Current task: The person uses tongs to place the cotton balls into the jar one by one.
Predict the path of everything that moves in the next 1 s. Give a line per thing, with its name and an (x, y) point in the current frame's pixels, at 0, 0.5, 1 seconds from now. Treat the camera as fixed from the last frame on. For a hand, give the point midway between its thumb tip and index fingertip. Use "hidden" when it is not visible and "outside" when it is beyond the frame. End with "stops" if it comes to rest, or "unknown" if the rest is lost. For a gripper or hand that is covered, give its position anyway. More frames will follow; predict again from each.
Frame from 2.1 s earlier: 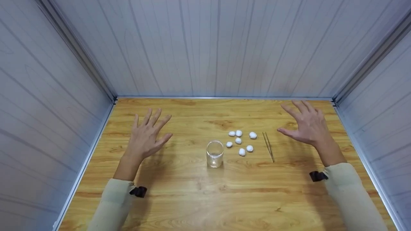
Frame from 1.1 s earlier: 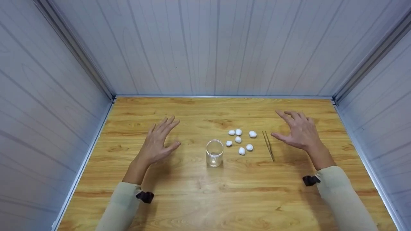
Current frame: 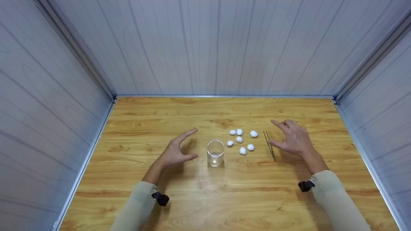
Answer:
left hand: (196, 142) (202, 148) (206, 149)
right hand: (268, 130) (265, 134) (265, 138)

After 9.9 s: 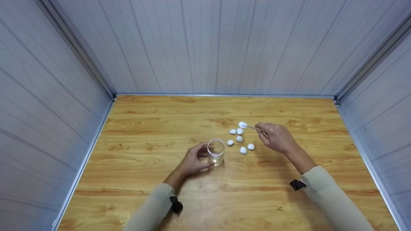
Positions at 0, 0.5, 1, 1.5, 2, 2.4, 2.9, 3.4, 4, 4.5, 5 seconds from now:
metal tweezers: (255, 128) (248, 130) (240, 136) (233, 142) (232, 143) (232, 143) (234, 143) (239, 140) (248, 135) (251, 132) (251, 133)
white cotton ball: (242, 124) (235, 127) (226, 133) (219, 140) (217, 142) (215, 159) stops
right hand: (255, 129) (248, 130) (240, 136) (234, 142) (232, 143) (233, 144) (234, 143) (239, 141) (244, 135) (250, 132) (249, 132)

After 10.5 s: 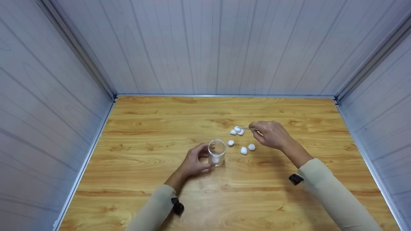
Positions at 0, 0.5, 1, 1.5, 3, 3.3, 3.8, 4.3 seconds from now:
metal tweezers: (249, 129) (246, 130) (241, 133) (234, 135) (230, 140) (233, 139) (243, 135) (248, 134)
white cotton ball: (238, 129) (234, 130) (229, 133) (222, 137) (219, 153) stops
right hand: (249, 129) (245, 130) (241, 133) (236, 136) (232, 140) (234, 137) (244, 135) (246, 134)

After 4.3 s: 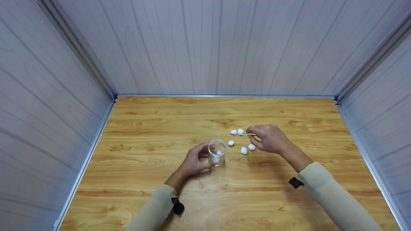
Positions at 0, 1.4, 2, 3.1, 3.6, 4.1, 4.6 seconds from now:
metal tweezers: (248, 134) (242, 134) (239, 137) (239, 141) (240, 141) (241, 137) (243, 133)
right hand: (246, 134) (241, 134) (240, 137) (241, 142) (242, 141) (242, 137) (245, 133)

